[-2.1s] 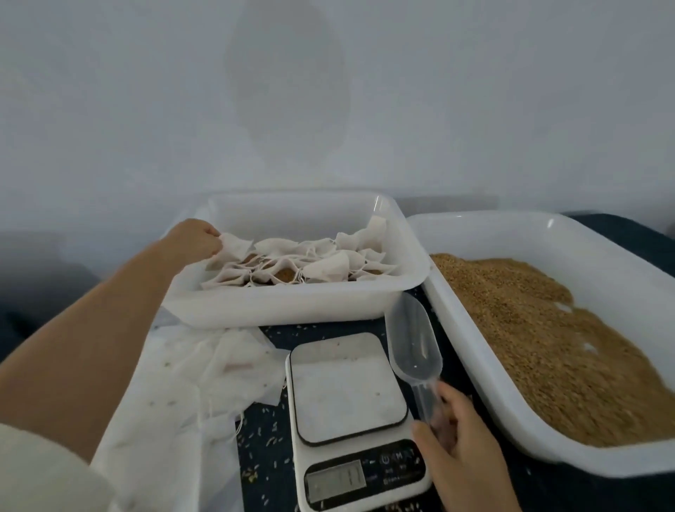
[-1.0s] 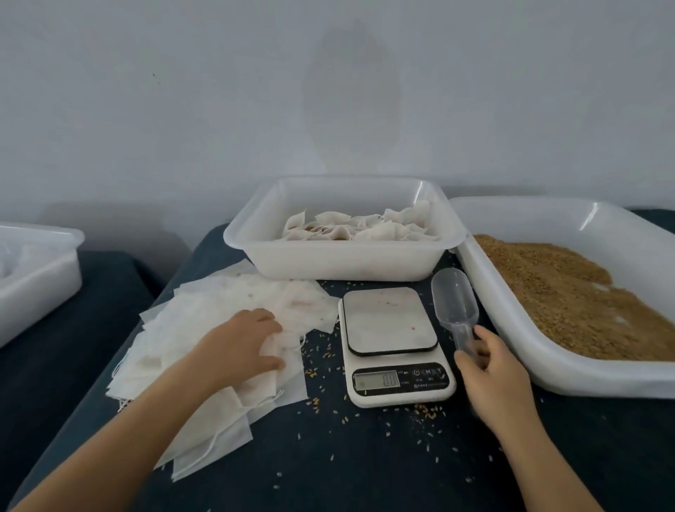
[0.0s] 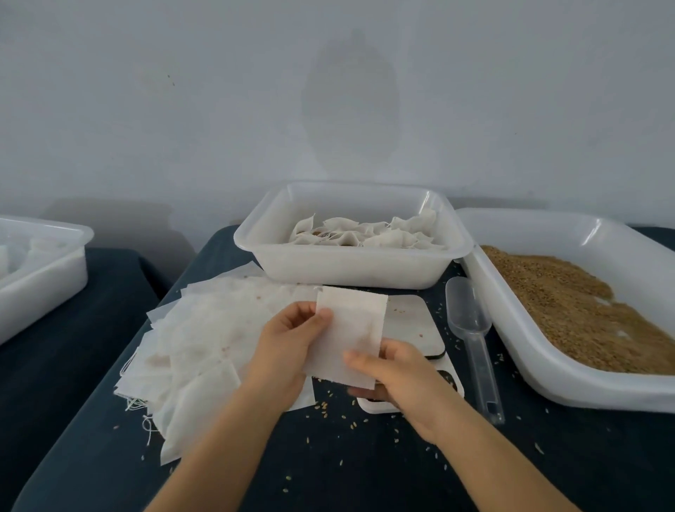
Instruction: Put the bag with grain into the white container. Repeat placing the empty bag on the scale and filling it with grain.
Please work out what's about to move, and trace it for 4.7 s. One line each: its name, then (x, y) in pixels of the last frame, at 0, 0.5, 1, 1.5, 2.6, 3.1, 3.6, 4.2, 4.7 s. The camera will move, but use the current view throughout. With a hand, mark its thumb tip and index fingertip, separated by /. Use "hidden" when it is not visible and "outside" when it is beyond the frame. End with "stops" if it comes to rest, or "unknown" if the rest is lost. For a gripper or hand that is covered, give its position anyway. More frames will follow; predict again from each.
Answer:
clear plastic scoop: (471, 327) (471, 327) (471, 327) (471, 327) (472, 299) (463, 311) (535, 273) (574, 325) (531, 279)
white drawstring bag: (346, 336) (358, 386) (378, 377) (390, 362) (368, 372) (367, 363) (367, 355) (438, 329) (439, 327)
left hand: (332, 311)/(333, 315) (356, 344)/(358, 345) (382, 372)/(386, 364) (392, 387)/(376, 383) (369, 367)/(364, 361) (368, 363)/(369, 362) (368, 344)/(368, 353) (432, 318)/(435, 324) (431, 314)/(435, 319)
right hand: (340, 349)/(336, 347) (375, 354)/(375, 366) (367, 365)/(395, 367) (386, 345)/(389, 340) (438, 329)/(445, 296) (457, 350)/(486, 304) (557, 296)/(543, 297) (616, 329)/(608, 333) (543, 280)/(542, 297)

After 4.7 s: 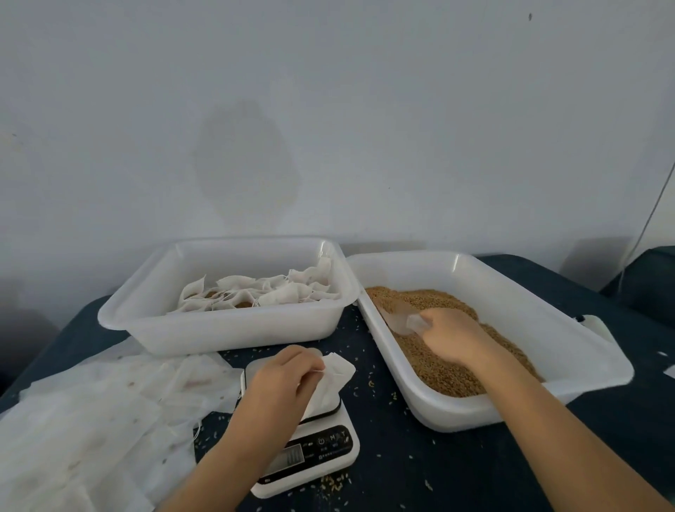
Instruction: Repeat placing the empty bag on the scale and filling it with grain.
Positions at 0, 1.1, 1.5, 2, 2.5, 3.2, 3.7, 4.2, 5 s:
clear plastic scoop: (405, 320) (392, 310) (405, 304) (409, 302) (346, 292) (321, 366) (314, 365) (308, 364) (308, 365)
white drawstring bag: (327, 384) (303, 383) (303, 378) (293, 375) (257, 367) (240, 410) (245, 417) stops
left hand: (319, 372)/(323, 376) (294, 371)/(301, 374) (297, 369)/(303, 366) (283, 363)/(288, 361) (245, 352)/(255, 350) (253, 382)/(260, 379) (261, 387)/(273, 380) (257, 387)/(268, 381) (256, 391)/(264, 386)
right hand: (417, 319)/(418, 334) (411, 315)/(406, 309) (418, 308)/(420, 313) (430, 312)/(424, 292) (401, 315)/(382, 282) (379, 359)/(341, 341) (368, 344)/(339, 337) (359, 340)/(332, 337) (361, 342)/(332, 338)

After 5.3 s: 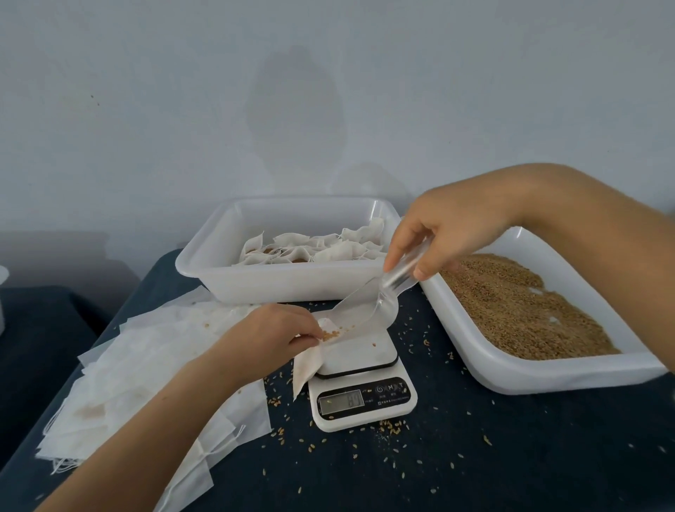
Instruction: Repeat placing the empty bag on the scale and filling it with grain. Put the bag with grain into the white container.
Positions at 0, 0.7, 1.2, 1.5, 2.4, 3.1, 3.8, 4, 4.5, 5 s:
clear plastic scoop: (369, 303) (405, 255) (464, 284) (468, 299) stops
white drawstring bag: (308, 361) (311, 340) (353, 333) (366, 335) (360, 337) (360, 337) (346, 307) (345, 268) (314, 201) (325, 241)
left hand: (321, 337)/(329, 333) (303, 316)/(306, 320) (366, 296)/(369, 299) (373, 317)/(387, 300) (306, 343)/(303, 363) (301, 344)/(295, 370) (293, 323)/(289, 346) (283, 310)/(283, 319) (290, 324)/(289, 324) (297, 366)/(290, 347)
right hand: (409, 275)/(381, 275) (477, 276)/(446, 250) (474, 289)/(490, 309) (473, 301)/(494, 323) (402, 319)/(407, 350) (402, 316)/(395, 347) (337, 292)/(329, 273) (338, 252)/(334, 249) (320, 198)/(318, 196) (330, 236)/(328, 237)

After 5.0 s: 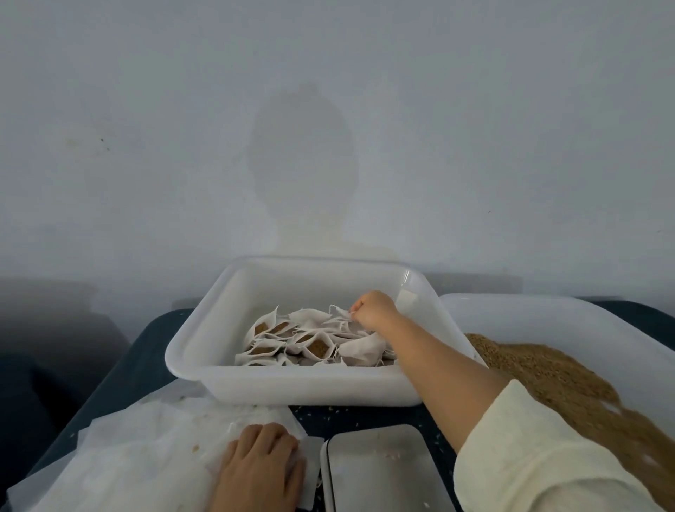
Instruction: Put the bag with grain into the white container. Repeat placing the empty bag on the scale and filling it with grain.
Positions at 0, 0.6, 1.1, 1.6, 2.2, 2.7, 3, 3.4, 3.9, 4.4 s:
clear plastic scoop: (536, 417) (536, 417) (536, 417) (536, 417) (536, 417) (536, 417) (536, 417) (536, 417) (529, 406) (587, 427)
white drawstring bag: (304, 464) (288, 466) (270, 478) (273, 507) outside outside outside outside outside outside
left hand: (310, 511)/(302, 484) (277, 437)/(280, 420) (259, 414)/(256, 399) (241, 459)/(232, 439) (289, 453)/(298, 460) (326, 492)/(348, 494) outside/(346, 506) (369, 496)/(367, 489) (389, 493)/(391, 490) (396, 487)/(401, 490)
right hand: (355, 314)/(351, 313) (354, 295)/(343, 279) (281, 439)/(292, 407) (297, 452)/(289, 445) (273, 470)/(287, 460) (354, 479)/(350, 472) (371, 484)/(367, 478) (525, 385)/(529, 400) (570, 442)/(568, 421) (673, 444)/(652, 410)

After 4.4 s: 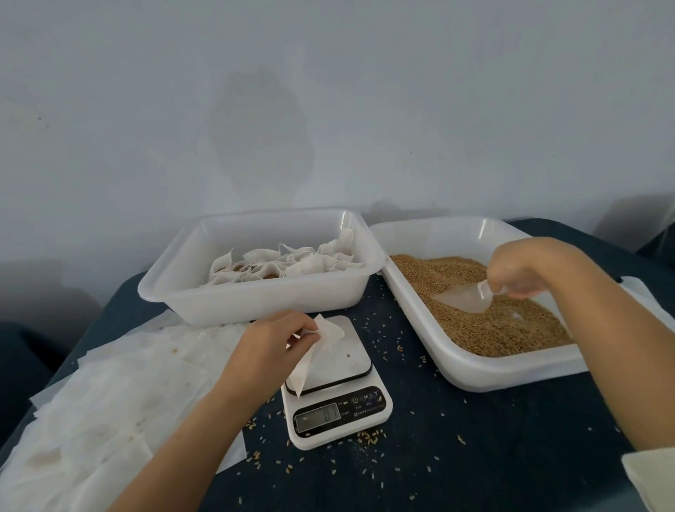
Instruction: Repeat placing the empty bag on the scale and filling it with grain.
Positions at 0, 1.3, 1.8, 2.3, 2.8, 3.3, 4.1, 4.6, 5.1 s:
clear plastic scoop: (469, 298) (429, 286) (448, 295) (439, 288) (442, 292) (434, 264) (360, 322) (352, 328) (349, 329)
white drawstring bag: (313, 350) (309, 351) (307, 349) (308, 352) (304, 350) (299, 344) (278, 351) (278, 370) (280, 377)
left hand: (316, 335)/(318, 335) (310, 336)/(313, 336) (309, 334)/(312, 332) (309, 337)/(312, 335) (307, 334)/(311, 331) (298, 331)/(303, 329) (291, 329)/(295, 326) (299, 344)/(302, 344) (300, 351)/(306, 347)
right hand: (503, 285)/(501, 272) (434, 284)/(443, 288) (458, 294)/(461, 287) (455, 290)/(457, 279) (458, 294)/(459, 285) (464, 278)/(453, 256) (400, 324)/(371, 304) (390, 317)/(365, 306) (382, 310)/(360, 302)

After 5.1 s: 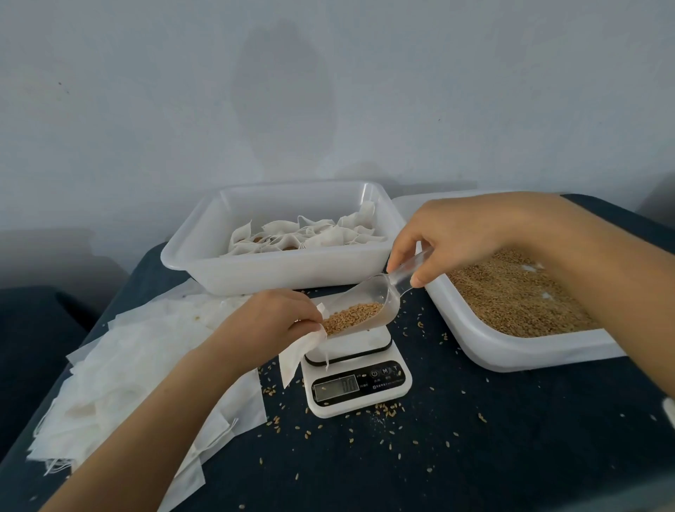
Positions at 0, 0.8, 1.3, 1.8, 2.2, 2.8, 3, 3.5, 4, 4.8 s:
clear plastic scoop: (371, 303) (370, 300) (361, 290) (392, 232) (467, 263) (463, 279) stops
white drawstring bag: (301, 347) (306, 352) (305, 351) (309, 320) (348, 319) (355, 317) (350, 317) stops
left hand: (321, 323)/(327, 319) (326, 324)/(332, 320) (322, 322)/(323, 322) (307, 292)/(305, 300) (369, 285)/(372, 284) (351, 294)/(363, 277) (332, 300)/(340, 282) (289, 331)/(288, 342) (291, 345)/(283, 368) (291, 347)/(283, 368)
right hand: (407, 284)/(384, 276) (403, 278)/(380, 269) (388, 265)/(362, 259) (448, 237)/(429, 220) (475, 268)/(494, 284) (469, 290)/(493, 306) (465, 236)/(462, 238) (390, 292)/(406, 321) (395, 302)/(398, 323) (378, 314)/(374, 315)

